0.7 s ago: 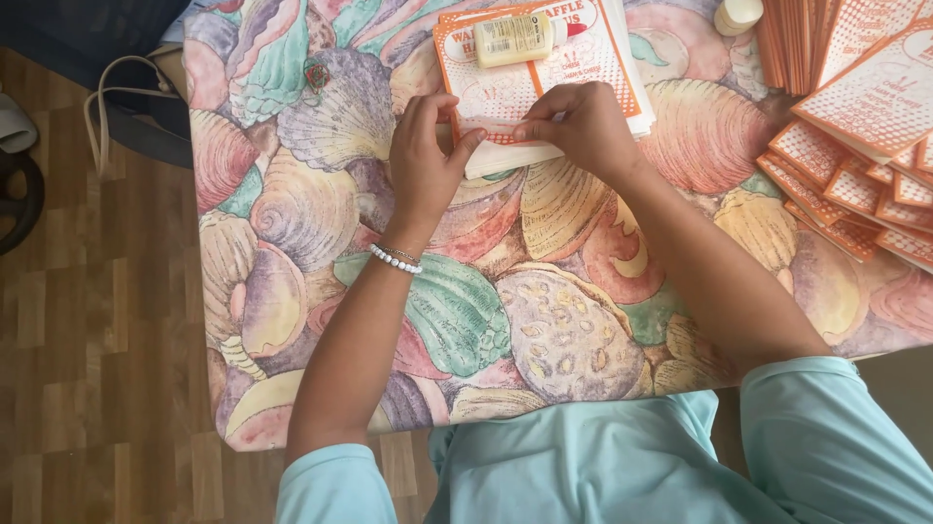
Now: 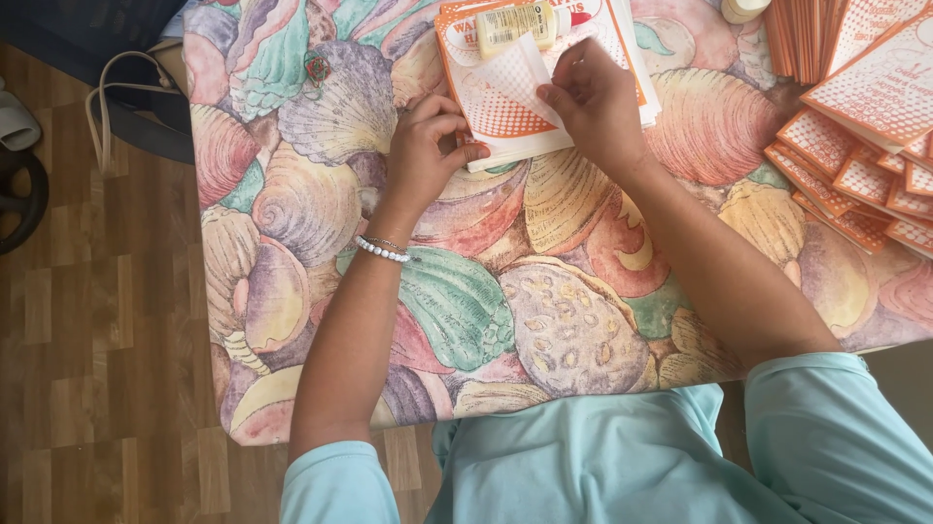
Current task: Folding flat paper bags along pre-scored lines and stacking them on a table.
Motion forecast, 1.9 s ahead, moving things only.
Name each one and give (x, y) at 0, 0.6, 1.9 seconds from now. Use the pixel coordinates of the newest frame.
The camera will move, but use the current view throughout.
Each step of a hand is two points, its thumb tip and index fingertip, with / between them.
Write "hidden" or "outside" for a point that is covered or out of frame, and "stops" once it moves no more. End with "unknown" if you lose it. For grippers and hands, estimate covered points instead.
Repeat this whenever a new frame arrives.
left hand: (491, 150)/(472, 134) (486, 149)/(480, 140) (464, 122)/(480, 94)
right hand: (541, 90)/(555, 91) (509, 119)/(511, 117) (507, 91)/(512, 32)

